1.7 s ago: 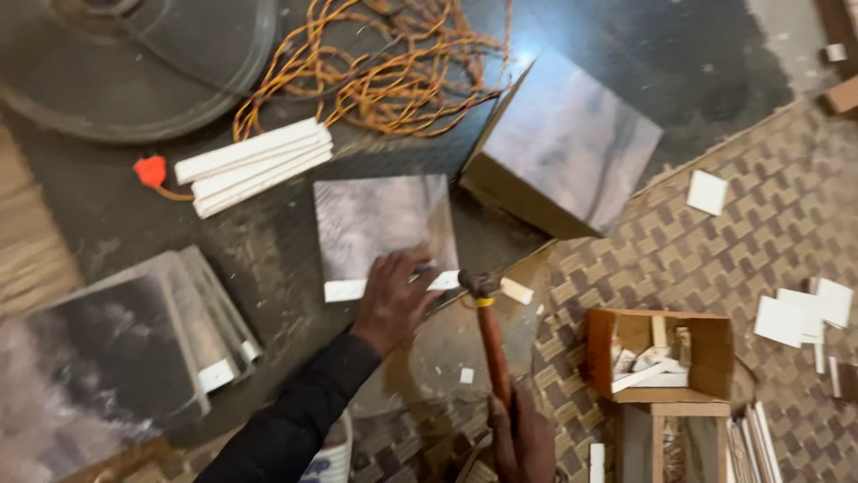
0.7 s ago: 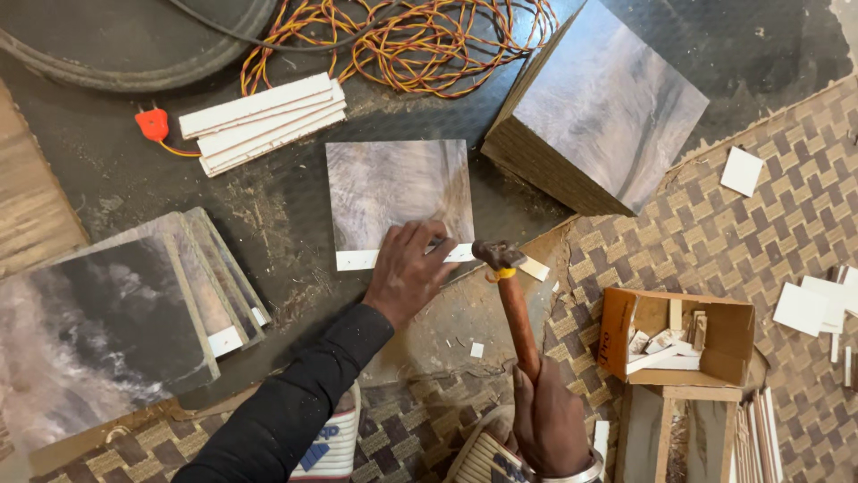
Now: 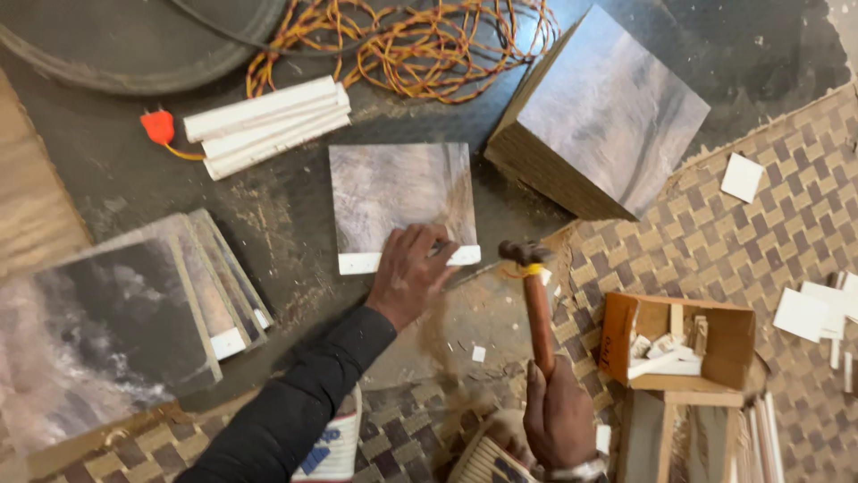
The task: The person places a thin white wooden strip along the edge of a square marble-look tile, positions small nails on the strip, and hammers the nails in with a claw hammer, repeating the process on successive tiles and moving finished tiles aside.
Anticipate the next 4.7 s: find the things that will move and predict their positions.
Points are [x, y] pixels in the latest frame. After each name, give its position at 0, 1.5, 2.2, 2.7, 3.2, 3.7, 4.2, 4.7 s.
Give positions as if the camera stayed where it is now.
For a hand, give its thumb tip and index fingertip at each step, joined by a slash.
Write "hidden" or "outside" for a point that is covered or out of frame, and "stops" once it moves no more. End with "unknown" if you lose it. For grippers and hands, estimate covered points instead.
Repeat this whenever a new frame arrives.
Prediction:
claw hammer with wooden handle: [538, 314] [500, 308] [517, 332] [501, 309] [518, 315] [538, 318] [527, 348] [511, 329]
left hand: [451, 267]/[454, 244] [449, 270]/[451, 246] [449, 269]/[449, 248] [447, 267]/[450, 246] [446, 268]/[446, 245] [450, 269]/[446, 248] [438, 273]/[431, 253] [436, 274]/[430, 250]
right hand: [528, 366]/[534, 368] [508, 361]/[522, 364] [514, 369]/[528, 361] [507, 359]/[519, 362] [516, 365]/[529, 358] [536, 366]/[552, 366] [520, 394]/[526, 397] [506, 371]/[512, 368]

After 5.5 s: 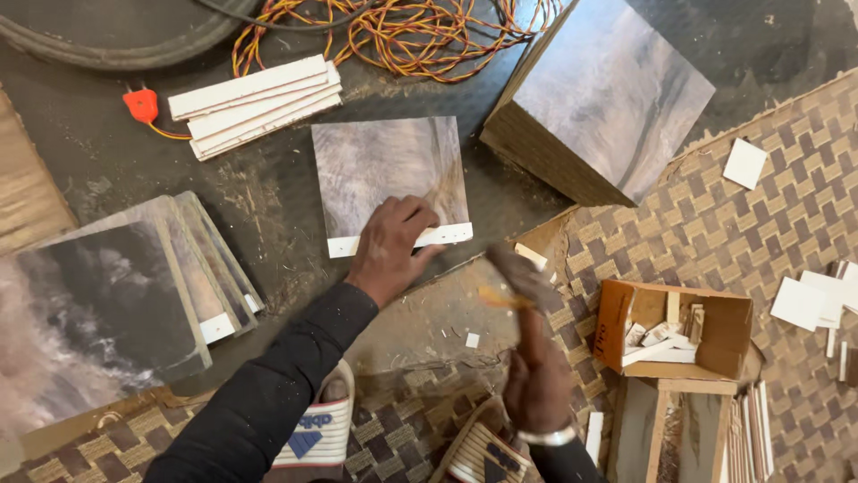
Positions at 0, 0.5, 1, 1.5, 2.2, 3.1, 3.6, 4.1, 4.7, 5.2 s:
claw hammer with wooden handle: [531, 329] [489, 286] [528, 344] [569, 399] [569, 399] [569, 399] [569, 399] [569, 399] [569, 399] [527, 335]
long white wooden strip: [399, 240] [399, 238] [395, 239] [391, 229] [395, 229] [437, 270] [427, 247] [405, 242] [387, 237] [396, 233]
left hand: [440, 250]/[432, 226] [439, 246]/[432, 222] [438, 246]/[436, 226] [431, 245]/[441, 228] [429, 248]/[448, 219] [457, 228]/[452, 233] [455, 235]/[460, 206] [445, 248]/[458, 209] [431, 250]/[441, 216] [418, 257]/[411, 214]
right hand: [510, 330]/[520, 325] [499, 333]/[514, 330] [523, 380]/[527, 385] [478, 258]/[478, 224] [479, 247]/[477, 229] [459, 285]/[463, 256] [452, 253]/[465, 222] [454, 249]/[467, 225] [459, 251]/[472, 225] [506, 370]/[538, 344]

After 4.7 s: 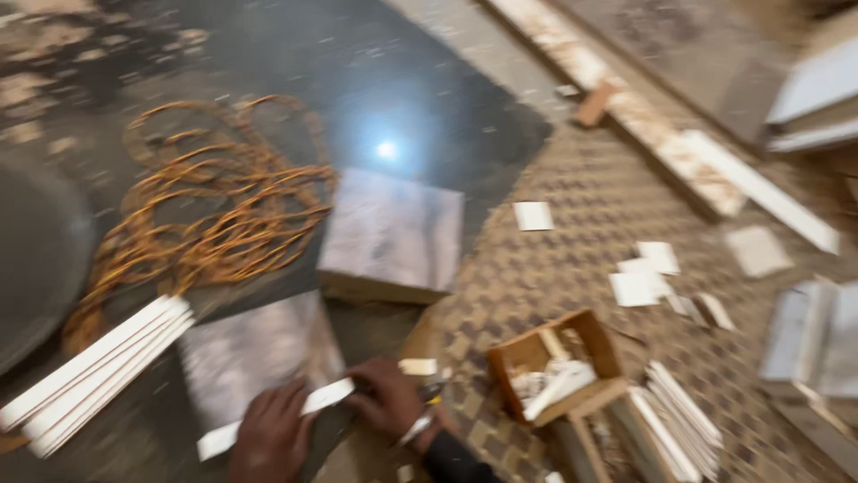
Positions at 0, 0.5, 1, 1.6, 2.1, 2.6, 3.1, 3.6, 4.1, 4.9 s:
claw hammer with wooden handle: [448, 427] [454, 433] [449, 439] [448, 446] [447, 446] [447, 446] [442, 449] [398, 435] [396, 431] [387, 424]
left hand: [320, 407]/[314, 373] [306, 422]/[280, 387] outside outside outside outside/[299, 475] [319, 426]/[319, 416] [325, 395]/[319, 393] [326, 393]/[320, 394] [318, 406]/[306, 391]
right hand: [340, 395]/[341, 367] [458, 479]/[472, 435] outside/[463, 455] [447, 482]/[459, 454] [445, 480]/[456, 455] outside/[454, 459] outside outside [416, 476]/[417, 468] [417, 474]/[417, 467]

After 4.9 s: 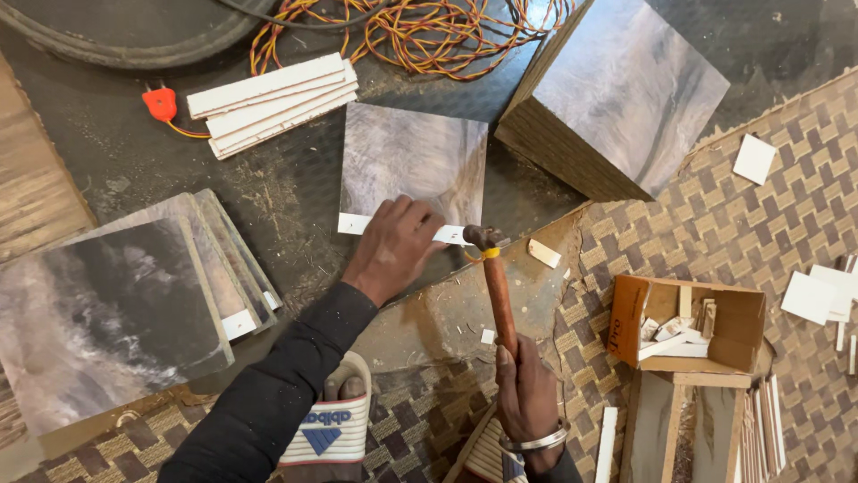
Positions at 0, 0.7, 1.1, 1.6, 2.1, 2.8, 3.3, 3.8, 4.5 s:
claw hammer with wooden handle: [500, 295] [516, 307] [511, 308] [491, 287] [509, 289] [490, 289] [517, 299] [566, 366] [558, 351]
square marble-look tile: [413, 170] [413, 169] [413, 170] [413, 169] [412, 170] [412, 169] [413, 171] [420, 164] [431, 185]
long white wooden strip: [406, 231] [409, 231] [409, 229] [409, 229] [409, 230] [409, 230] [410, 231] [418, 209] [439, 243]
left hand: [442, 244]/[438, 226] [438, 241]/[441, 222] [439, 245]/[440, 224] [437, 241]/[441, 222] [435, 239]/[439, 220] [436, 242]/[439, 219] [442, 242]/[439, 218] [448, 218]/[453, 199] [449, 260]/[442, 230]
right hand: [505, 351]/[504, 343] [513, 342]/[515, 342] [512, 340]/[516, 342] [506, 340]/[516, 341] [513, 336]/[522, 336] [500, 338]/[510, 343] [521, 344]/[529, 344] [549, 402]/[534, 419] [537, 391]/[529, 400]

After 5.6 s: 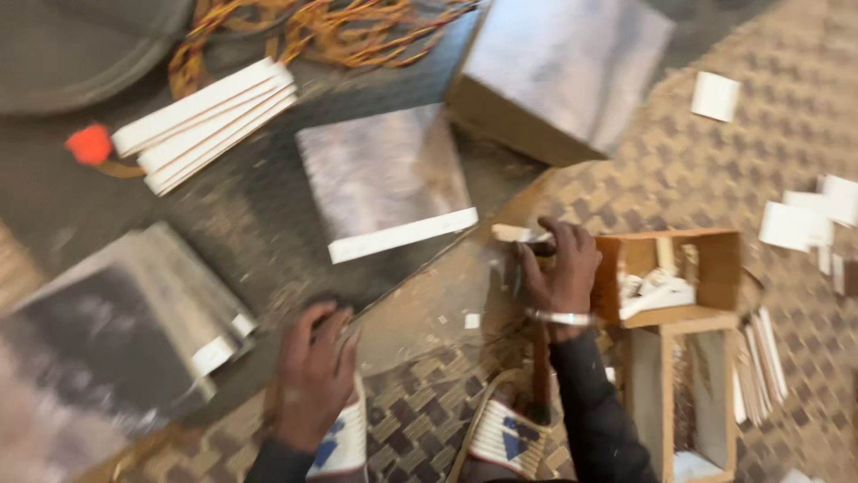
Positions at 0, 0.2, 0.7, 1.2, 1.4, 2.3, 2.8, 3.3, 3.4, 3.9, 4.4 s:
short white wooden piece: [664, 255] [664, 255] [686, 251] [475, 277] [388, 286] [352, 255] [347, 264] [351, 262] [351, 261] [351, 247] [350, 248]
left hand: [352, 342]/[344, 313] [354, 346]/[353, 321] [375, 340]/[376, 320] [407, 311]/[400, 270] [376, 294]/[377, 277] [340, 259]/[329, 244] [337, 267]/[325, 249] [340, 264]/[328, 251] [340, 263]/[325, 250] [353, 254]/[328, 230] [345, 258]/[329, 238]
right hand: [527, 245]/[547, 221] [628, 261]/[645, 253] [682, 257]/[708, 254] [482, 290]/[485, 276] [398, 293]/[403, 260] [391, 245]/[384, 220] [389, 246]/[385, 222] [391, 248]/[388, 225] [392, 247]/[388, 224] [391, 249]/[380, 220] [380, 254]/[372, 226]

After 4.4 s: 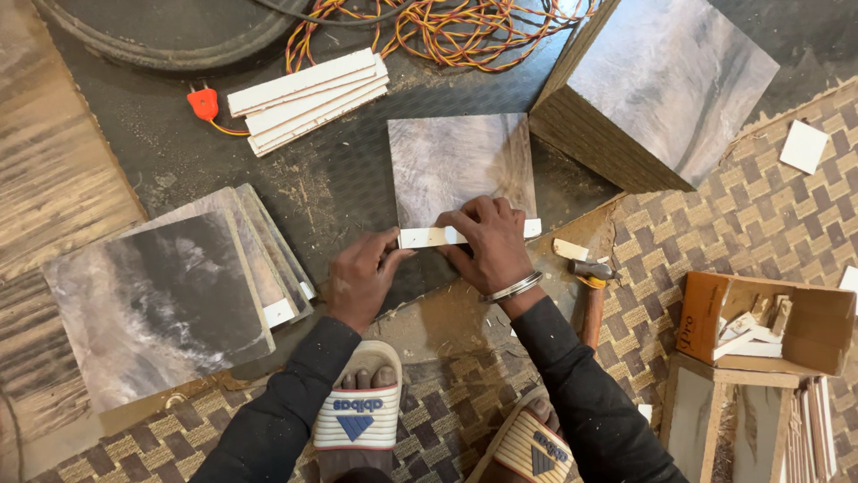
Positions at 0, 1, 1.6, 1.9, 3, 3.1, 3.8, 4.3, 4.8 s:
claw hammer with wooden handle: [591, 322] [591, 322] [591, 322] [591, 322] [591, 322] [591, 322] [575, 313] [487, 297] [509, 314]
left hand: [410, 249]/[399, 226] [415, 245]/[404, 232] [413, 245]/[400, 238] [413, 246]/[401, 239] [408, 232]/[402, 240] stops
right hand: [442, 250]/[441, 222] [441, 248]/[444, 225] [443, 247]/[444, 225] [443, 248]/[445, 225] [447, 252]/[448, 222] [464, 256]/[476, 222] [565, 375]/[554, 360] [515, 358]/[502, 386] [531, 363]/[518, 393]

